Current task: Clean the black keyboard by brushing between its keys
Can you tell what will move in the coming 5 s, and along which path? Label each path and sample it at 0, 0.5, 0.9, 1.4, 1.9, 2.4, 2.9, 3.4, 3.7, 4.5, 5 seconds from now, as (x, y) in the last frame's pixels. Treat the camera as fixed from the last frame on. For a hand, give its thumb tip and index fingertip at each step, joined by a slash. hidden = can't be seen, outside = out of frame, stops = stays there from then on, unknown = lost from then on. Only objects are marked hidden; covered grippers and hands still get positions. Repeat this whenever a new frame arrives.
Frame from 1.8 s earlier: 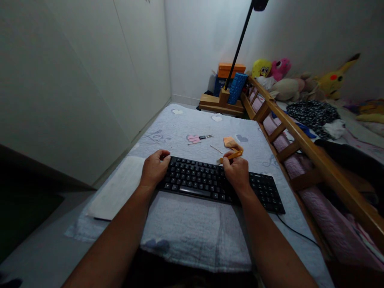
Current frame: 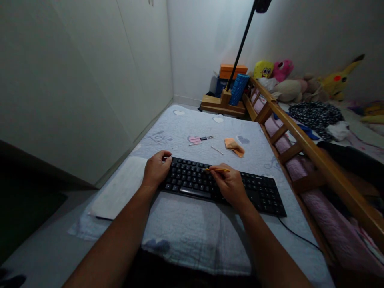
small orange cleaning brush: (216, 170) (219, 173) (220, 172) (219, 172) (216, 176) (211, 180) (211, 179) (218, 175) (216, 181) stops
right hand: (213, 171)/(207, 172) (215, 174)/(210, 176) (215, 172)/(211, 174) (215, 173)/(210, 174) (212, 177)/(207, 180) (208, 181)/(202, 185) (208, 181)/(201, 181) (215, 176)/(208, 176) (212, 183)/(208, 187) stops

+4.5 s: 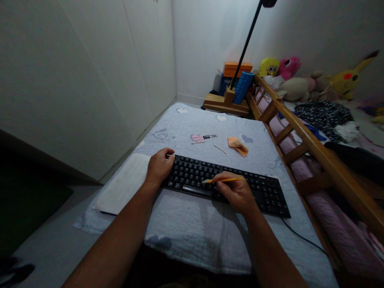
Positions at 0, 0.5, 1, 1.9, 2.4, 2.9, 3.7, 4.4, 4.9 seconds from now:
small orange cleaning brush: (220, 181) (219, 181) (223, 180) (220, 177) (237, 175) (221, 176) (194, 165) (180, 154) (183, 154)
left hand: (173, 155)/(175, 153) (174, 155)/(175, 153) (173, 155)/(175, 153) (173, 154)/(174, 152) (172, 153)/(174, 150) (202, 169)/(207, 166) (194, 167)/(200, 163) (181, 148)/(181, 152) (185, 148)/(184, 152)
right hand: (217, 183)/(212, 184) (215, 183)/(209, 184) (218, 184)/(214, 186) (216, 179)/(210, 179) (232, 175)/(227, 179) (218, 176)/(212, 175) (219, 177)/(217, 172) (225, 173)/(220, 171) (225, 174)/(220, 171)

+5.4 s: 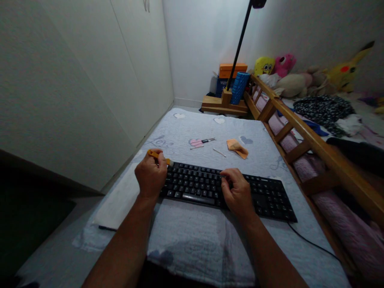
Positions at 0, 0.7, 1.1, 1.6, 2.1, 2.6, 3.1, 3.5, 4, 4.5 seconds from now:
small orange cleaning brush: (160, 158) (180, 161) (162, 158) (173, 160) (167, 160) (157, 159) (182, 166) (183, 166) (165, 164) (171, 163)
left hand: (161, 154)/(162, 153) (181, 158)/(181, 159) (163, 155)/(164, 157) (175, 155)/(173, 157) (167, 156)/(168, 158) (160, 156)/(160, 155) (183, 159)/(179, 161) (185, 161)/(182, 162) (164, 159)/(164, 158) (172, 159)/(169, 159)

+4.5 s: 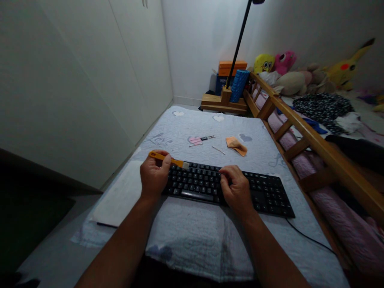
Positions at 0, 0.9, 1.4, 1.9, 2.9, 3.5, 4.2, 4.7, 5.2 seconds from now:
small orange cleaning brush: (170, 160) (167, 161) (155, 157) (162, 160) (160, 160) (184, 165) (176, 162) (163, 163) (179, 163)
left hand: (170, 156)/(168, 156) (166, 156)/(166, 155) (157, 154)/(154, 150) (163, 155)/(160, 153) (161, 155)/(159, 154) (186, 161)/(180, 161) (176, 159)/(173, 159) (163, 158)/(161, 155) (180, 158)/(176, 158)
right hand: (224, 176)/(218, 176) (224, 176)/(219, 176) (224, 176)/(219, 176) (224, 177)/(218, 176) (224, 177)/(218, 177) (226, 175)/(220, 175) (280, 172)/(275, 171) (279, 176)/(274, 173) (277, 177)/(274, 174)

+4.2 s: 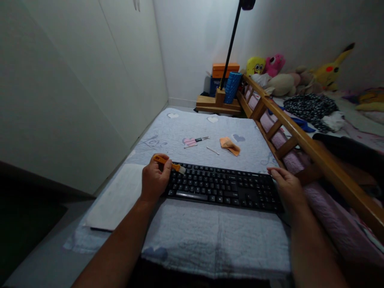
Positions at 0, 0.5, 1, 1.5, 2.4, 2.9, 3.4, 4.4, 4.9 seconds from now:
small orange cleaning brush: (170, 164) (157, 165) (174, 164) (154, 163) (162, 164) (153, 162) (159, 162) (151, 159) (155, 160)
left hand: (170, 160)/(168, 160) (157, 160)/(156, 157) (174, 159)/(170, 160) (155, 159)/(154, 157) (163, 159)/(160, 159) (152, 157)/(152, 157) (165, 161)/(162, 160) (157, 158)/(156, 159) (162, 159)/(160, 159)

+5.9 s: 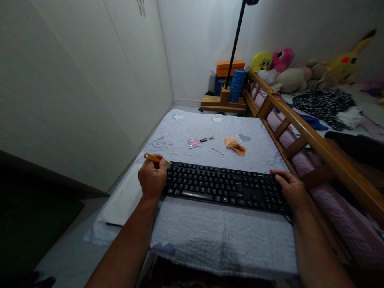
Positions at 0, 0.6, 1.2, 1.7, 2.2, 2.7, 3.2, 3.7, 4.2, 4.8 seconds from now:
small orange cleaning brush: (158, 161) (164, 161) (162, 162) (162, 161) (162, 161) (158, 160) (158, 161) (164, 161) (166, 163) (167, 164)
left hand: (163, 159)/(162, 159) (171, 160)/(169, 161) (169, 160)/(168, 160) (170, 160)/(168, 160) (167, 161)/(167, 160) (166, 159)/(163, 158) (163, 160)/(163, 158) (171, 159)/(169, 159) stops

